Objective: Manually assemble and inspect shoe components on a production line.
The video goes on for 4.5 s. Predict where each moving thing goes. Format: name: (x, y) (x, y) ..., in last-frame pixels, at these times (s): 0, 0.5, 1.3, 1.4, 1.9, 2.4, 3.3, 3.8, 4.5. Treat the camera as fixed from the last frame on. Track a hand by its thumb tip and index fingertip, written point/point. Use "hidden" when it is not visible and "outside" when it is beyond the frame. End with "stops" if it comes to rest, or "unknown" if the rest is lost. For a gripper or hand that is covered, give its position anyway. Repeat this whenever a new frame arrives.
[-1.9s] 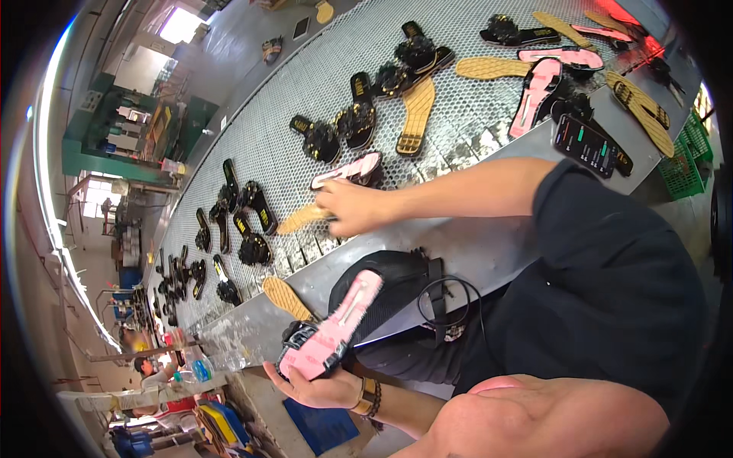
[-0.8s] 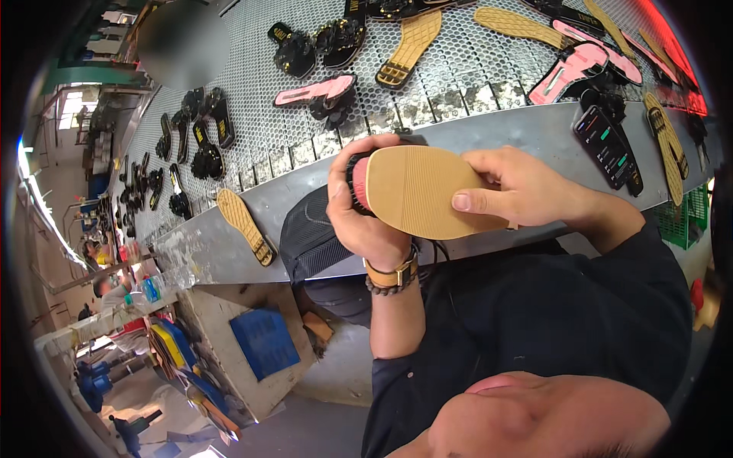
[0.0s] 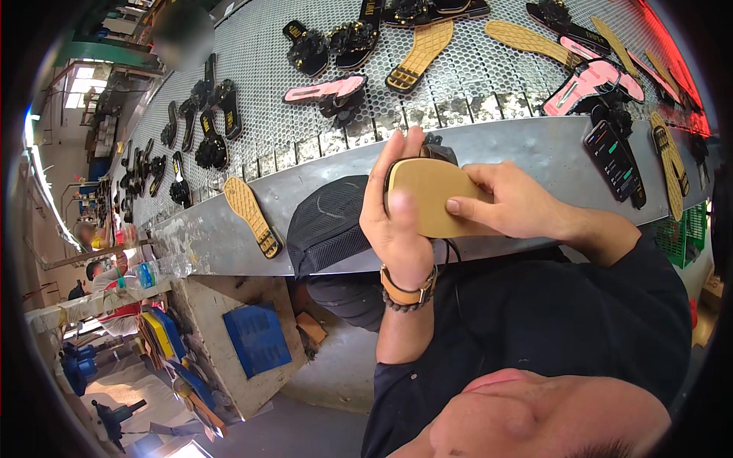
black flower sandal upper with pink underside: (433, 151) (382, 129) (464, 187) (467, 183) (484, 182) (493, 185) (486, 193) (539, 212) (545, 221)
tan rubber outsole: (444, 198) (429, 132) hidden hidden hidden hidden hidden hidden (491, 206)
black flower sandal upper with pink underside: (581, 87) (581, 87) (581, 87) (581, 87) (561, 84) (489, 80) stops
left hand: (383, 183)/(398, 137) (333, 182)/(320, 155) (372, 183)/(374, 160) (376, 182)/(379, 159) (387, 178)/(394, 159) (411, 187)/(399, 158) (406, 200)/(414, 161) (490, 189)/(442, 135) (474, 243)/(447, 217)
right hand: (453, 205)/(463, 197) (509, 102)/(487, 97) (603, 105)/(605, 105) (614, 117)/(616, 121) (576, 87)/(563, 68) (476, 120)/(470, 72) (468, 221)/(462, 178) (501, 208)/(489, 171) (525, 243)/(524, 201)

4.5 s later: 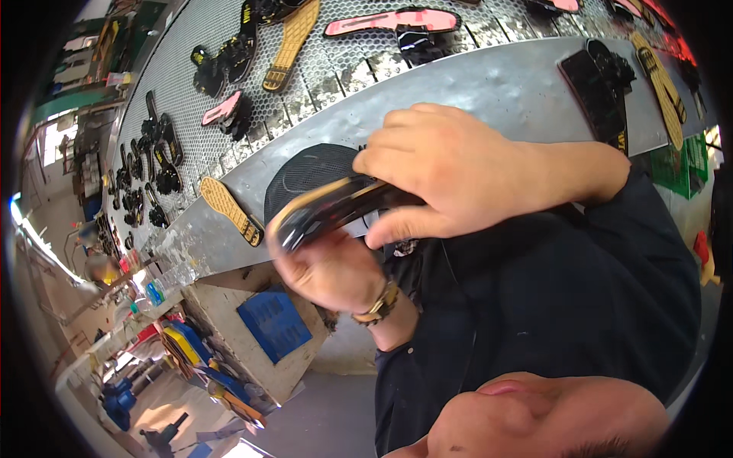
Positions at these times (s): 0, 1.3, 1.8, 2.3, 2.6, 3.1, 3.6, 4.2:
black flower sandal upper with pink underside: (349, 208) (253, 57) (222, 16) stops
black flower sandal upper with pink underside: (226, 111) (226, 111) (208, 136) (262, 219) (363, 177) (366, 176) (409, 117) (421, 118)
tan rubber outsole: (291, 46) hidden (287, 77) (443, 117) (429, 104) (443, 155) (440, 163) (455, 149)
left hand: (314, 233)/(291, 211) (236, 121)/(236, 106) (188, 163)/(192, 158) (202, 253)/(190, 228) (254, 208)/(259, 170) (325, 181)/(345, 134) (369, 171)/(391, 125) (386, 164)/(399, 115)
right hand: (384, 222)/(379, 175) (249, 24)/(247, 32) (310, 90)/(275, 94) (475, 127)/(460, 104) (470, 120)/(450, 95) (471, 161)/(470, 145) (457, 165)/(465, 155) (462, 153)/(470, 148)

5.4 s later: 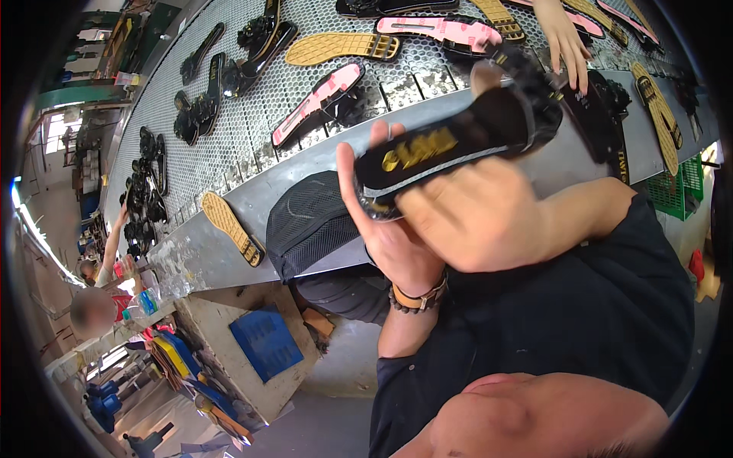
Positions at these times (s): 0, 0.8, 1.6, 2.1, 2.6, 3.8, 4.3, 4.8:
black flower sandal upper with pink underside: (458, 137) (420, 179) (416, 174) (426, 179) (422, 196) (391, 112) (270, 63) (270, 63)
tan rubber outsole: hidden (360, 182) hidden hidden (434, 174) hidden hidden hidden
black flower sandal upper with pink underside: (317, 104) (317, 104) (317, 104) (317, 104) (317, 104) (317, 104) (291, 107) (351, 219)
tan rubber outsole: (341, 48) (341, 48) (341, 48) (341, 48) (341, 48) (341, 48) (301, 70) (461, 99)
left hand: (376, 202)/(346, 147) (332, 178)/(357, 152) (340, 175)/(358, 151) (386, 168)/(370, 148) (394, 235)/(356, 194) (353, 143)/(368, 118) (269, 148)/(275, 135) (256, 256)/(241, 218)
right hand: (432, 216)/(415, 182) (437, 202)/(437, 159) (436, 195)/(428, 150) (442, 202)/(433, 156) (463, 192)/(454, 145) (393, 85)/(391, 96) (320, 76)/(316, 64) (480, 112)/(452, 98)

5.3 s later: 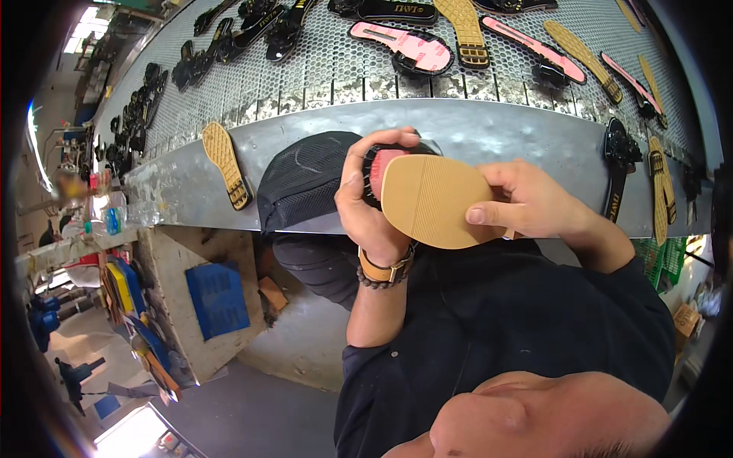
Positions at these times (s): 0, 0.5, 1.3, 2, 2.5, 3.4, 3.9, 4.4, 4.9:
black flower sandal upper with pink underside: (387, 169) (420, 166) (464, 172) (573, 145) (493, 168) (493, 170) (542, 182) (540, 177) outside
tan rubber outsole: (444, 203) (456, 201) (466, 120) (478, 147) (415, 146) (461, 133) (490, 126) (492, 116) outside
tan rubber outsole: (463, 29) (463, 29) (463, 29) (463, 29) (463, 29) (463, 29) (463, 29) (463, 29) (448, 32)
left hand: (350, 169)/(395, 138) (395, 190)/(434, 146) (375, 156)/(368, 128) (469, 194)/(461, 113) (419, 139)/(414, 111) (461, 145)/(438, 116) (523, 156)/(489, 117) (507, 132)/(493, 108) (394, 58)/(398, 55)
right hand: (469, 220)/(463, 206) (470, 207)/(477, 208) (561, 106)/(550, 89) (519, 193)/(524, 172) (487, 198)/(498, 152) (489, 197)/(499, 161) (530, 147)/(506, 138) (528, 160)/(518, 143) outside/(429, 2)

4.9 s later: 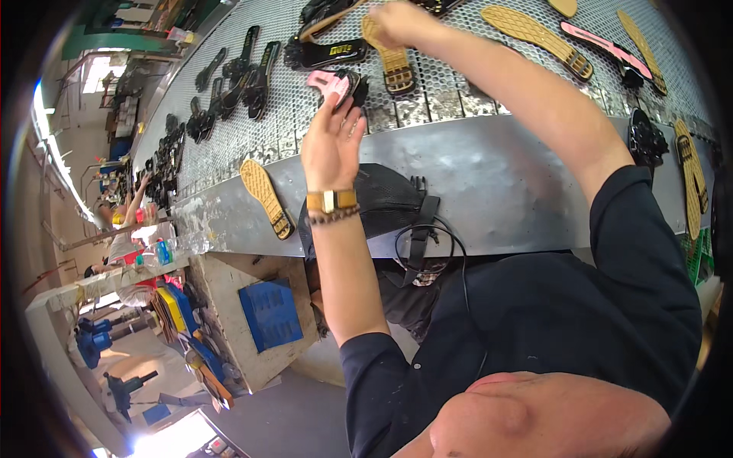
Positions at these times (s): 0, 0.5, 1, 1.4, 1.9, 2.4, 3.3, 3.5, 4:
black flower sandal upper with pink underside: (336, 89) (342, 220) (433, 259) (466, 255) (510, 251) (477, 207) hidden hidden hidden
tan rubber outsole: (391, 55) (396, 115) (465, 152) (499, 168) (627, 139) (564, 202) (495, 227) (539, 231) (529, 243)
black flower sandal upper with pink underside: (465, 55) (465, 55) (465, 55) (465, 55) (509, 123) (498, 109) stops
left hand: (320, 111)/(332, 102) (278, 244)/(256, 219) (331, 228)/(355, 204) (420, 198)/(427, 155) (504, 170)/(504, 156) (382, 191)/(415, 139) (449, 228)/(480, 184) (492, 229)/(516, 196) (503, 243)/(511, 220)
right hand: (357, 26)/(362, 32) (452, 142)/(428, 107) (528, 187)/(513, 164) (541, 205)/(508, 175) (619, 195)/(594, 170) (591, 232)/(554, 203) (515, 231)/(516, 216) (534, 229)/(527, 211) (564, 260)/(548, 235)

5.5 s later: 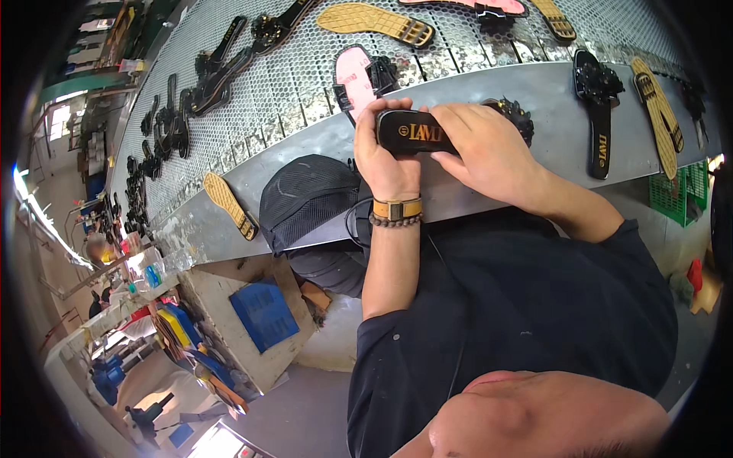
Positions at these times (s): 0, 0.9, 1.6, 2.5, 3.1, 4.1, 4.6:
black flower sandal upper with pink underside: (441, 129) (496, 138) (504, 78) (285, 40) (342, 58) stops
black flower sandal upper with pink underside: (361, 82) (361, 82) (361, 82) (351, 119) (353, 162) (464, 105) (475, 105)
tan rubber outsole: (376, 23) (376, 23) (376, 23) (376, 23) (423, 66) (504, 127) (510, 121)
left hand: (365, 112)/(381, 102) (446, 119)/(422, 94) (393, 186)/(372, 161) (317, 82)/(310, 83) (288, 162)/(263, 110) (401, 142)/(424, 105) (413, 137)/(435, 104)
right hand: (444, 153)/(436, 111) (450, 122)/(431, 96) (535, 65)/(512, 38) outside (423, 78)/(417, 79) (476, 158)/(482, 151) (481, 151)/(492, 155)

